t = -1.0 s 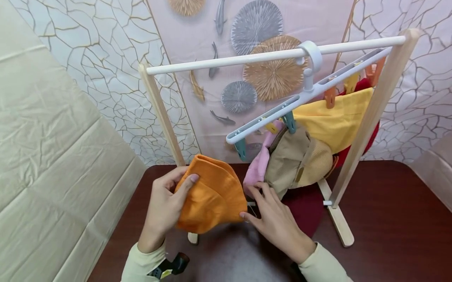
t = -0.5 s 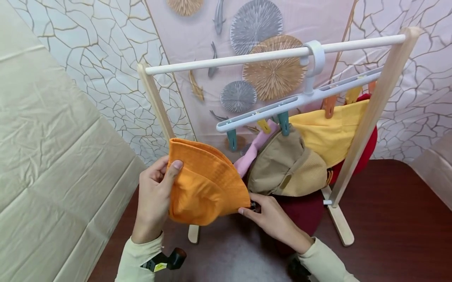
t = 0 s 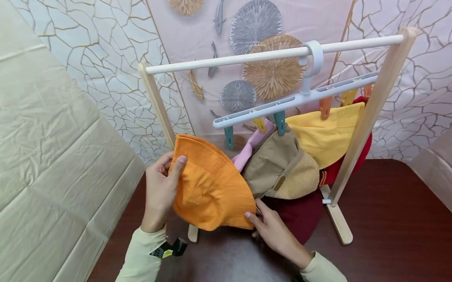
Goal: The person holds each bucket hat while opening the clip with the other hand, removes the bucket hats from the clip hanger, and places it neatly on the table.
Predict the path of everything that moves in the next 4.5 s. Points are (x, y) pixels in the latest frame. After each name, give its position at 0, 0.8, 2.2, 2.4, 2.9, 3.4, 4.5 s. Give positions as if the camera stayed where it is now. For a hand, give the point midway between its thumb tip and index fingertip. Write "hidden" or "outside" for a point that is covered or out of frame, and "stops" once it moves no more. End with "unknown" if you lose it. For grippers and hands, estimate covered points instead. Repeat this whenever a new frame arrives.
orange bucket hat: (210, 186) (229, 204) (233, 221) (233, 221) (230, 220) (230, 216) (233, 218)
left hand: (190, 154) (221, 172) (238, 193) (238, 192) (236, 189) (237, 209) (232, 215)
right hand: (249, 208) (244, 232) (255, 244) (257, 234) (251, 251) (249, 251) (254, 247)

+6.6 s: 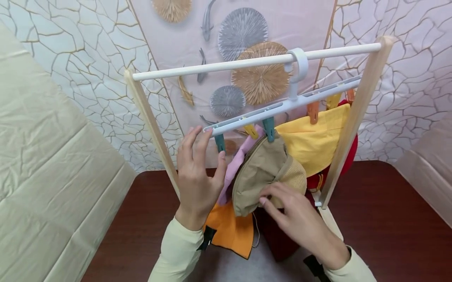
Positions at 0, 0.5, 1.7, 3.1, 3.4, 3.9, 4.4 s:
bright red bucket hat: (349, 155) (349, 155) (349, 155) (349, 155) (349, 155) (349, 155) (292, 161)
white clip hanger: (292, 103) (292, 103) (254, 107) (227, 109) stops
left hand: (222, 141) (228, 129) (188, 119) (247, 136) (270, 131) (271, 129) (276, 136)
right hand: (263, 199) (294, 170) (331, 108) (311, 126) (311, 130) (310, 146) (301, 137)

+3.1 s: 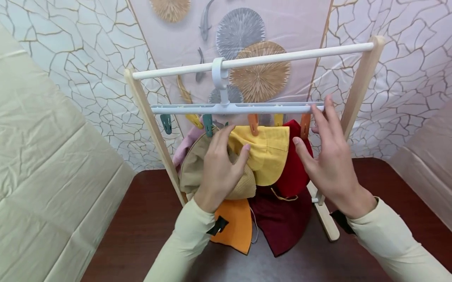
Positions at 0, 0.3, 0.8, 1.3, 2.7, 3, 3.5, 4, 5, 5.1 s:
bright red bucket hat: (292, 163) (292, 163) (292, 163) (298, 157) (299, 168) (296, 170) (294, 178) (307, 177) (319, 182) (321, 182)
left hand: (245, 134) (267, 130) (268, 128) (273, 134) (282, 120) (283, 122) (281, 120) (281, 168) (288, 203) (291, 207)
right hand: (308, 124) (307, 128) (306, 143) (298, 135) (293, 149) (292, 151) (300, 159) (321, 155) (345, 143) (351, 142)

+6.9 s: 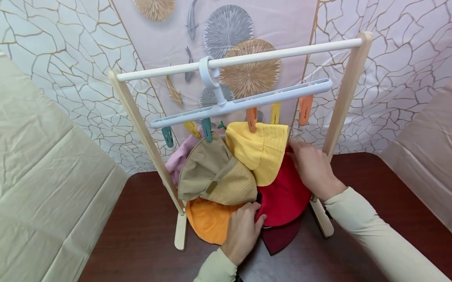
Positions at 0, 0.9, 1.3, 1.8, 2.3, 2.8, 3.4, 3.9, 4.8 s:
bright red bucket hat: (285, 192) (277, 195) (276, 197) (277, 198) (278, 198) (279, 196) (276, 197) (269, 197) (269, 197)
pink bucket hat: (179, 157) (179, 157) (179, 157) (179, 157) (179, 157) (179, 157) (179, 157) (179, 157) (191, 143)
left hand: (268, 212) (267, 215) (269, 214) (279, 215) (277, 222) (284, 214) (278, 217) (250, 194) (193, 142)
right hand: (293, 152) (300, 158) (305, 167) (303, 165) (290, 171) (282, 173) (285, 172) (298, 147) (269, 112)

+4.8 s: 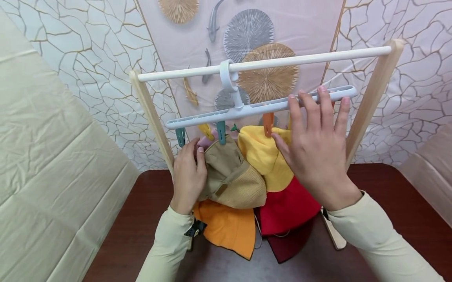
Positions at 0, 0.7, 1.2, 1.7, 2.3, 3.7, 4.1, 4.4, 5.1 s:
pink bucket hat: (204, 144) (213, 145) (214, 147) (229, 161) (236, 166) (227, 184) (230, 183) (231, 183) (231, 193)
white clip hanger: (240, 111) (260, 108) (267, 106) (281, 104) (286, 103) (281, 108) (281, 105) (281, 104) (292, 104)
left hand: (206, 143) (217, 146) (222, 150) (238, 163) (247, 169) (228, 177) (224, 174) (226, 175) (226, 188)
right hand: (288, 117) (306, 113) (308, 110) (311, 108) (258, 154) (244, 145) (244, 143) (244, 141) (247, 135)

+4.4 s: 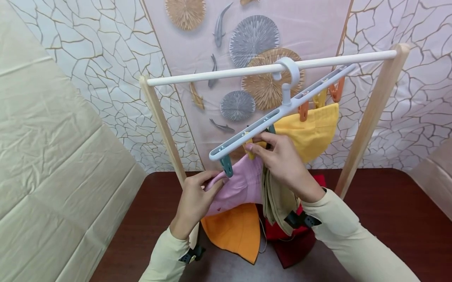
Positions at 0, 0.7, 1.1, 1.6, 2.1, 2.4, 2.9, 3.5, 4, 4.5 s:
pink bucket hat: (236, 186) (236, 196) (228, 196) (212, 188) (210, 192) (217, 203) (228, 204) (237, 208) (242, 200) (248, 201)
white clip hanger: (286, 108) (297, 108) stops
left hand: (231, 178) (231, 191) (219, 188) (192, 178) (184, 175) (197, 172) (211, 160) (222, 166) (220, 170) (227, 174)
right hand: (249, 144) (251, 139) (264, 151) (250, 189) (253, 211) (260, 217) (256, 227) (265, 229) (290, 201) (302, 192)

